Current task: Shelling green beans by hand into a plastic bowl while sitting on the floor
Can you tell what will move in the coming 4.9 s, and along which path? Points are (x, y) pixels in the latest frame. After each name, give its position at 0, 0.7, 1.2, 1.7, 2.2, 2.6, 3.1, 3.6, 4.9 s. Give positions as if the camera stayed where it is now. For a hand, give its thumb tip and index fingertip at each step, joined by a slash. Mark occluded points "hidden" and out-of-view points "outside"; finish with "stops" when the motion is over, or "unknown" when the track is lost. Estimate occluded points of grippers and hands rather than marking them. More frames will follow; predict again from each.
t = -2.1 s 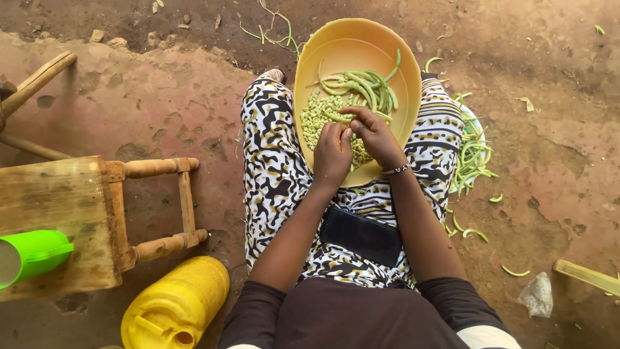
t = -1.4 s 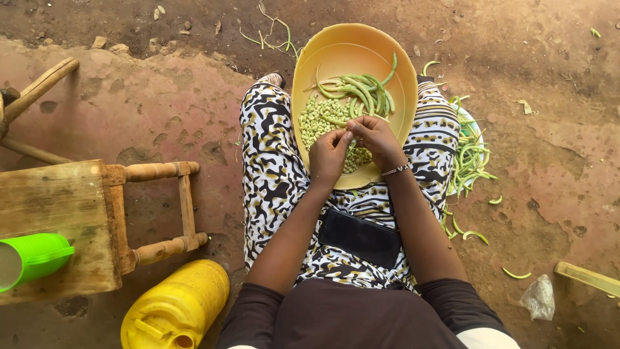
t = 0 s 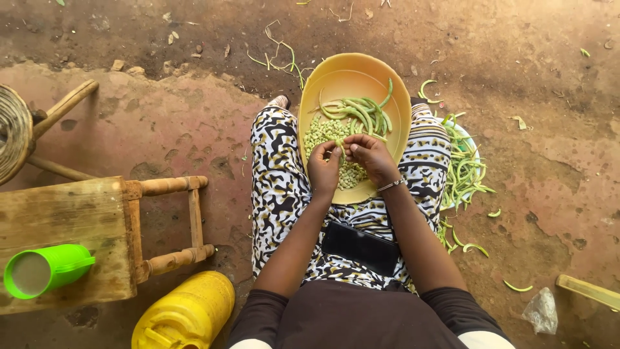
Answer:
green bean pod: (341, 148) (339, 151) (336, 154) (336, 154) (337, 157) (332, 154) (348, 147) (347, 149) (339, 133)
left hand: (339, 149)/(337, 145) (337, 151)/(335, 152) (334, 156)/(336, 151) (329, 154)/(332, 153) (341, 149)/(337, 153) (337, 147)/(333, 150) (343, 152)/(340, 145) (345, 147)/(348, 149) (325, 140)/(327, 139)
right hand: (350, 145)/(347, 140) (345, 146)/(339, 145) (342, 155)/(338, 152) (340, 162)/(338, 147) (339, 159)/(342, 154) (342, 150)/(340, 154) (354, 143)/(360, 136) (356, 137)/(358, 131) (357, 122)/(348, 121)

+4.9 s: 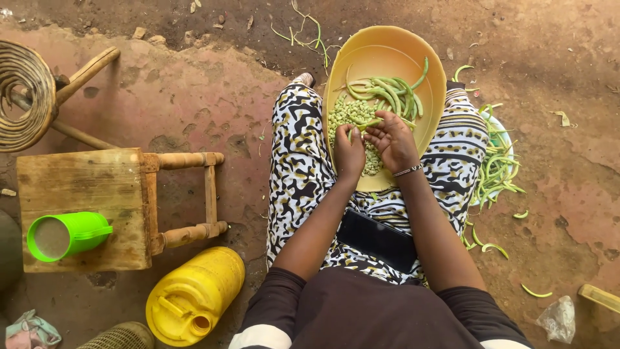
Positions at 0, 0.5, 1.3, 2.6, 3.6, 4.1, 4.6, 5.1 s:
yellow plastic bowl: (384, 106) (384, 106) (384, 106) (384, 106) (384, 106) (400, 101) (408, 110) (400, 118)
green bean pod: (366, 124) (371, 127) (374, 124) (367, 130) (352, 132) (345, 120) (524, 254) hidden
left hand: (352, 130)/(353, 129) (362, 129)/(365, 127) (374, 128)/(363, 128) (362, 129)/(364, 136) (343, 121)/(352, 112) (345, 118)/(347, 106) (521, 203)/(512, 183) (338, 88)/(339, 57)
right hand: (387, 114)/(377, 112) (381, 118)/(387, 115) (374, 127)/(368, 122) (370, 122)/(364, 122) (359, 142)/(353, 138) (343, 165)/(341, 154) (340, 165)/(342, 160) (338, 171)/(343, 166)

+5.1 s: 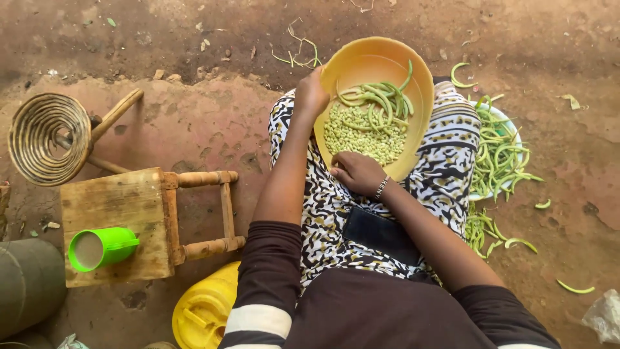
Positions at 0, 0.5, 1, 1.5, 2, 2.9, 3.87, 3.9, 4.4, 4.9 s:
green bean pod: hidden hidden (359, 115) (383, 128) (388, 129) (382, 141) (376, 130) (376, 130) (373, 134) (366, 140)
left hand: (326, 95)/(324, 68) (327, 101)/(334, 67) (363, 125)/(358, 120) (368, 144)/(373, 137) (374, 141)/(373, 149) (378, 141)/(380, 142) (366, 130)/(368, 133) (365, 130)/(367, 133) (350, 128)/(356, 131) (356, 122)/(360, 125)
right hand: (331, 169)/(337, 165) (341, 178)/(340, 174) (366, 144)/(366, 143) (384, 122)/(384, 119) (383, 126)/(383, 124) (386, 125)/(382, 118) (385, 127)/(380, 121) (385, 127)/(380, 121) (379, 132)/(377, 125) (373, 138)/(375, 132)

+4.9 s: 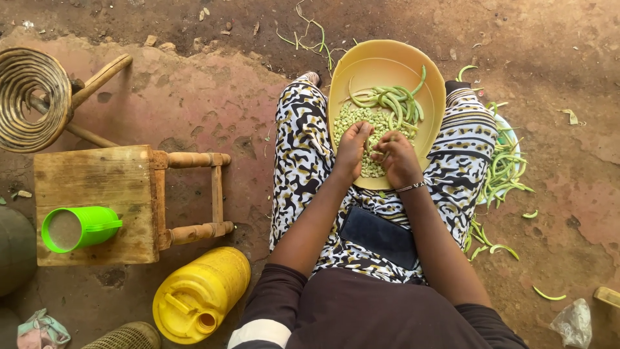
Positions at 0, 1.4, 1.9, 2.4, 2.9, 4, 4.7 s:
green bean pod: (374, 143) (379, 140) (380, 143) (379, 146) (381, 132) stops
left hand: (366, 123)/(370, 127) (371, 133)/(377, 137) (371, 132)/(375, 139) (371, 129)/(380, 134) (385, 135)/(383, 126) (386, 139)/(381, 141) (380, 136)/(378, 139)
right hand: (381, 142)/(384, 136) (380, 135)/(383, 130) (386, 131)/(386, 132) (379, 133)/(385, 136) (379, 137)/(383, 130) (397, 133)/(395, 130) (391, 132)/(386, 128)

